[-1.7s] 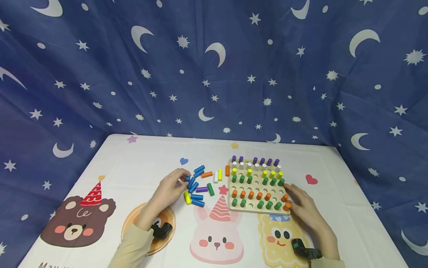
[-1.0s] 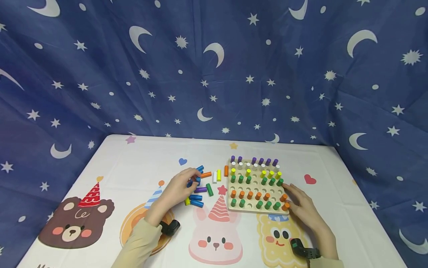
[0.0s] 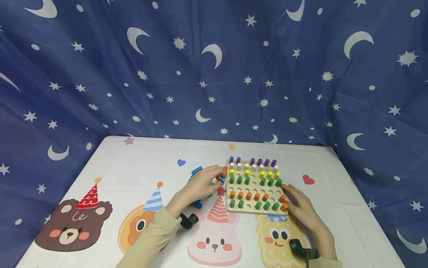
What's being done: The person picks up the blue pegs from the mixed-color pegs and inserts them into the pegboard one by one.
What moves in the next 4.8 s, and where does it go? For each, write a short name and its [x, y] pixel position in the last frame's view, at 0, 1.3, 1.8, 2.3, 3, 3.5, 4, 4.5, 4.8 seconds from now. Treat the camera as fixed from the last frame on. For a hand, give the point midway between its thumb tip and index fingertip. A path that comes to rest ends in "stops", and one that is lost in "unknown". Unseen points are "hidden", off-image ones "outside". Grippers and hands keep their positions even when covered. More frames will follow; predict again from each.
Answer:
blue peg: [222, 179] [252, 178] [265, 179] [277, 181] [281, 185] [281, 185] [281, 187] stops
left hand: [223, 180] [253, 179] [266, 180] [277, 183] [282, 186] stops

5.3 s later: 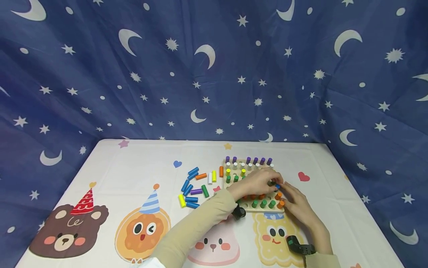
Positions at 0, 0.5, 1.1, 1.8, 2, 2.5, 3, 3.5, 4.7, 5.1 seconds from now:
left hand: [279, 186] [279, 186] [267, 187] [244, 176] [235, 171] [218, 164] [204, 162] [197, 162] [195, 169] [195, 170]

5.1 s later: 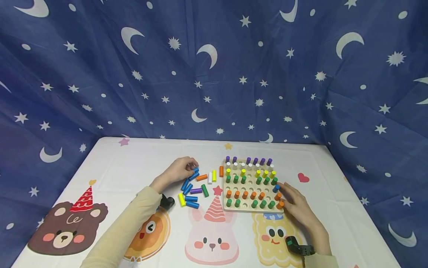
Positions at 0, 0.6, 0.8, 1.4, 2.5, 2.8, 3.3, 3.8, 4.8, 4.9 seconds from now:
blue peg: [196, 170] [195, 168] [195, 166] [198, 169] [222, 169] [229, 172] [241, 176] [250, 178] [263, 178] [266, 179]
left hand: [195, 170] [196, 168] [196, 167] [199, 169] [222, 170] [229, 172] [241, 177] [250, 179] [264, 179] [265, 179]

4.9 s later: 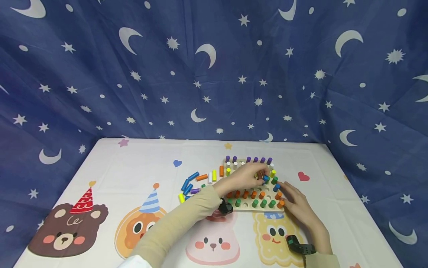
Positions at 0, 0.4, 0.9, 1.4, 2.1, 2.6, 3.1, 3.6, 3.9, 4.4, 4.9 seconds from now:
blue peg: [266, 179] [268, 180] [269, 182] [269, 183] [270, 185] stops
left hand: [265, 179] [269, 179] [269, 183] [270, 184] [270, 185] [270, 185] [270, 185] [270, 184] [270, 184] [258, 184] [239, 181]

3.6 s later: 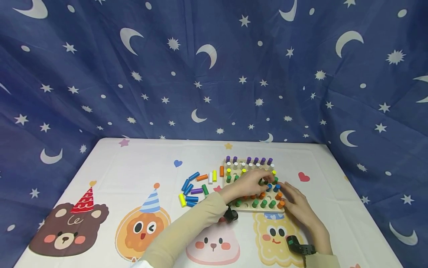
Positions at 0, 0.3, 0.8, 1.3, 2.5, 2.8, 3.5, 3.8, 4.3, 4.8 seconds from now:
blue peg: [194, 176] [194, 176] [194, 176] [194, 176] [194, 176] [194, 176] [193, 175] [193, 175] [194, 169] [196, 167]
left hand: [270, 185] [270, 184] [258, 184] [239, 181] [197, 167] [194, 169] [196, 173] [195, 174] [195, 167] [198, 166]

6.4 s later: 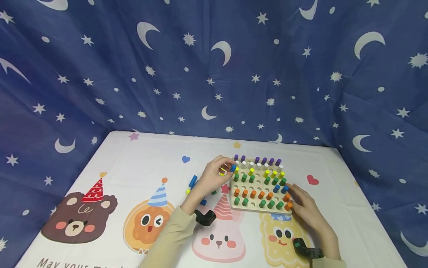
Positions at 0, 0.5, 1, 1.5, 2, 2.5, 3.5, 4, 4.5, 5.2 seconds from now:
blue peg: [233, 168] [246, 173] [256, 175] [266, 177] [269, 181] [269, 182] [270, 185] stops
left hand: [233, 169] [247, 174] [256, 177] [265, 178] [268, 183] stops

